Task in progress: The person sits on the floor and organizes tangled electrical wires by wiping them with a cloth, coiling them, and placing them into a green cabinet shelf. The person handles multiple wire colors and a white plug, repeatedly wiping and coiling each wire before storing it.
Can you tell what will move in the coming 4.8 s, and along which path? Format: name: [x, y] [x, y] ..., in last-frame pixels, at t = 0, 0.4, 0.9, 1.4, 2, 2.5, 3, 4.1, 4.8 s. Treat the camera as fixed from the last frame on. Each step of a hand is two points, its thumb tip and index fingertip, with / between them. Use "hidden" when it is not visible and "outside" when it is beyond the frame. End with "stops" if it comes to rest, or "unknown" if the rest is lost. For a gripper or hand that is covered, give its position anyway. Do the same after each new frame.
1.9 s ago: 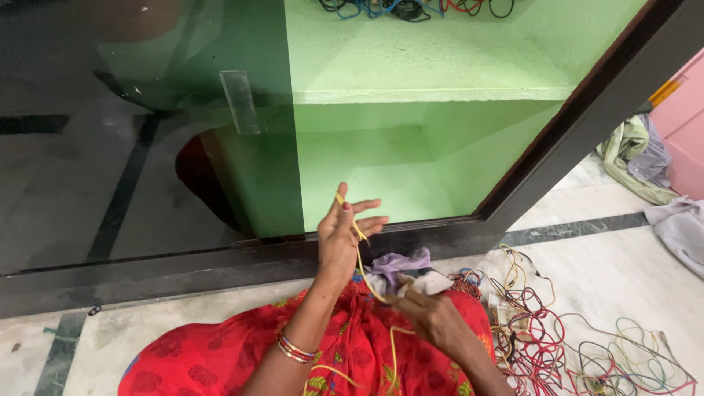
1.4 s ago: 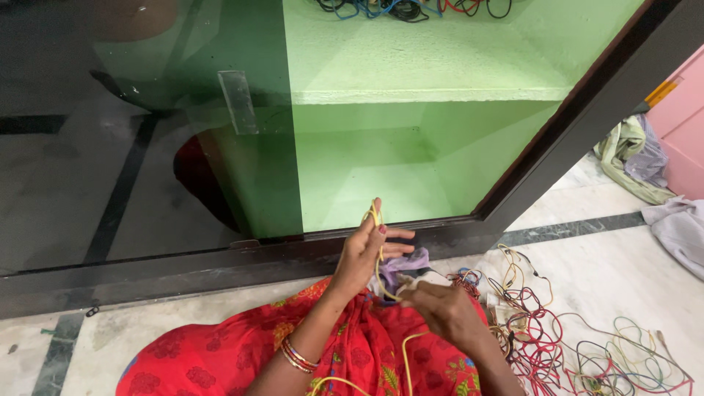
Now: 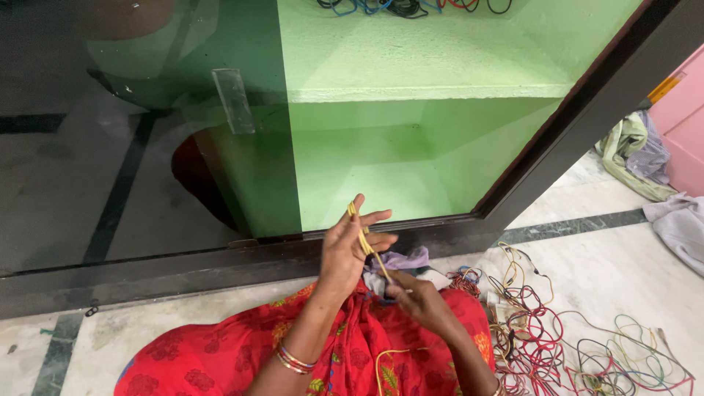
long yellow wire: [364, 240] [374, 228] [405, 255] [367, 233] [361, 222] [404, 263] [380, 236] [385, 235] [397, 268]
left hand: [352, 218]/[358, 197] [385, 250]/[385, 217] [401, 256]/[424, 253] [364, 227]/[366, 206] [377, 233]/[372, 208] [405, 260]/[421, 268] [372, 232]/[396, 226] [395, 248]/[403, 244] [398, 284]/[398, 292]
right hand: [392, 290]/[385, 272] [431, 280]/[428, 276] [418, 234]/[411, 233] [373, 258]/[367, 265] [410, 288]/[401, 276] [415, 247]/[416, 246] [395, 260]/[390, 242] [400, 261]/[399, 257] [403, 290]/[392, 264]

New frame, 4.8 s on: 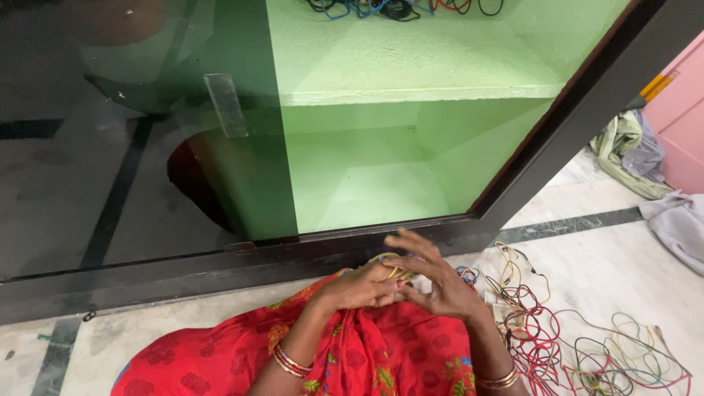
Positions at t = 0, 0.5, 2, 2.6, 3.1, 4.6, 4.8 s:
long yellow wire: [396, 270] [400, 265] outside outside outside outside outside
left hand: [398, 285]/[398, 293] [392, 261]/[395, 268] outside outside outside outside outside
right hand: [402, 291]/[390, 265] [401, 268]/[406, 260] outside outside outside outside outside

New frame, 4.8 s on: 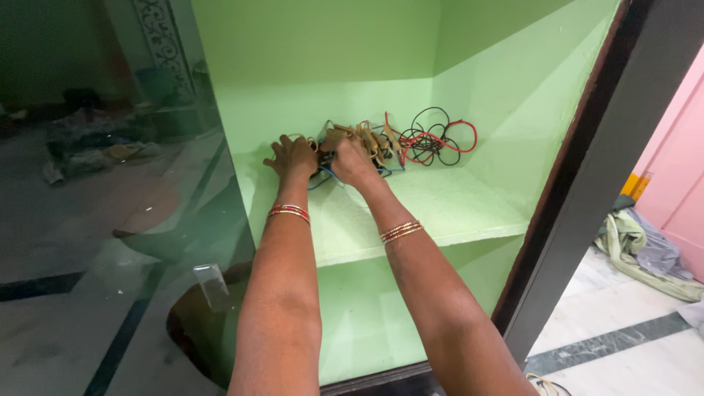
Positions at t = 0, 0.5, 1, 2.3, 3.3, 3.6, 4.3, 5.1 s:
long yellow wire: [301, 139] [300, 132] [299, 126] [252, 163] hidden hidden hidden hidden
yellow wire with black tape joints: hidden hidden hidden outside outside outside outside [508, 392]
left hand: [313, 149]/[302, 144] [309, 133]/[308, 128] [310, 143]/[310, 138] [371, 223]/[372, 213] outside/[406, 386] outside outside outside
right hand: [341, 156]/[328, 143] [342, 141]/[331, 133] [336, 139]/[329, 134] [394, 244]/[388, 229] outside/[417, 388] outside outside [513, 366]/[508, 363]

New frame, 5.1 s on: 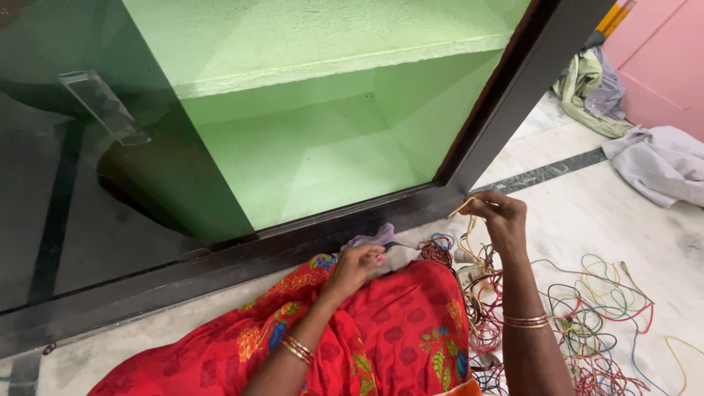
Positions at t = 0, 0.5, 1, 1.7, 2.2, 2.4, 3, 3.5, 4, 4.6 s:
yellow wire with black tape joints: [469, 220] [440, 223] [453, 244] [469, 217] [431, 218] [419, 238] [429, 230] [399, 239] [422, 199] [422, 199]
thin black wire: hidden hidden hidden [460, 189] [469, 217] [472, 227] [480, 254] [568, 247] [460, 240] [373, 246]
left hand: [375, 257]/[382, 250] [439, 236]/[444, 239] [412, 259]/[423, 263] [417, 284]/[418, 267] [450, 254]/[442, 222] [452, 259]/[449, 234] [444, 245]/[442, 247] [423, 240]/[425, 239] [420, 244]/[427, 237] [339, 222]/[353, 229]
right hand: [472, 201]/[468, 198] [445, 215]/[439, 213] [476, 215]/[485, 210] [501, 186]/[495, 177] [444, 245]/[432, 233] [423, 291]/[407, 282] [459, 267]/[454, 260] [614, 257]/[606, 259] [506, 249]/[480, 236] [415, 231]/[404, 234]

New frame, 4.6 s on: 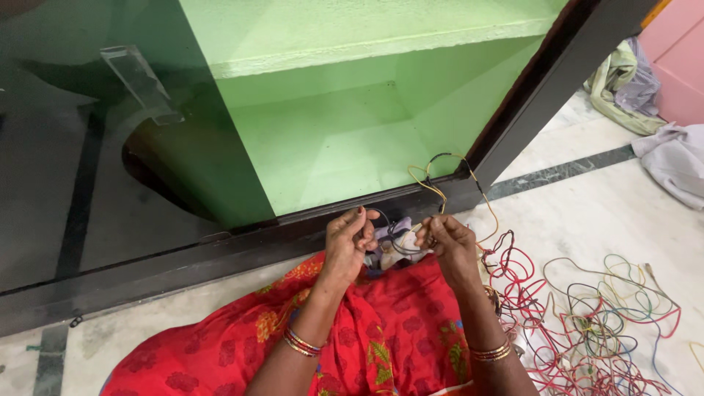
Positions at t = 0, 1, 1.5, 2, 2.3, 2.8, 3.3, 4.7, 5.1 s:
thin black wire: [394, 234] [383, 229] [383, 224] [383, 236] [378, 238] [373, 238] [373, 237] [330, 205] [327, 217]
left hand: [361, 209]/[374, 216] [372, 215]/[385, 217] [361, 208]/[373, 214] [381, 221]/[384, 229] [370, 214]/[376, 226] [358, 212]/[368, 225] [362, 213]/[368, 223] [287, 190]/[302, 203] [297, 192]/[309, 207]
right hand: [437, 221]/[426, 223] [390, 246]/[386, 232] [392, 245]/[390, 234] [387, 245]/[392, 237] [384, 250]/[388, 244] [389, 246]/[375, 248] [385, 252]/[377, 242] [389, 247]/[389, 222] [447, 236]/[451, 232]

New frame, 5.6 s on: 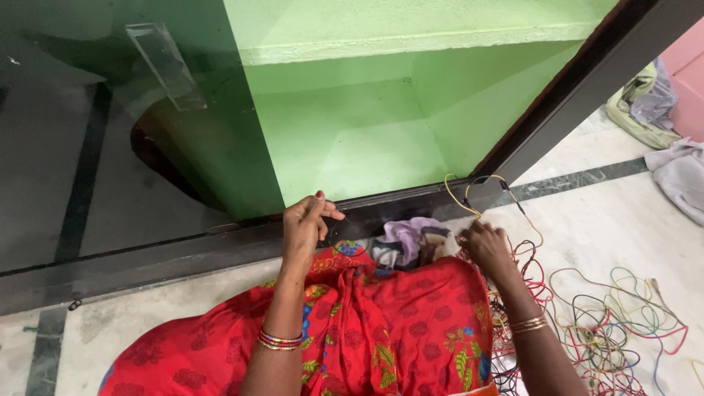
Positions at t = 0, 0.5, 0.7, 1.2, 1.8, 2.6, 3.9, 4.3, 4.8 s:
thin black wire: [339, 222] [355, 220] [353, 221] [360, 234] [363, 223] [365, 211] [380, 179] stops
purple and white patterned cloth: [409, 242] [411, 243] [397, 245] [418, 231] [339, 258] [445, 261] [383, 259] [338, 281] [340, 317]
left hand: [320, 193]/[332, 209] [320, 197]/[333, 209] [321, 196]/[334, 209] [343, 207]/[353, 219] [359, 225]/[352, 228] [298, 192]/[315, 204] [371, 220]/[376, 209] [363, 224]/[367, 213] [357, 216]/[363, 219]
right hand: [462, 242]/[458, 237] [393, 255]/[389, 237] [399, 243]/[395, 229] [447, 206]/[461, 185] [365, 227]/[363, 222] [463, 236]/[462, 231] [427, 224]/[415, 229] [368, 240]/[366, 238] [377, 270]/[383, 259]

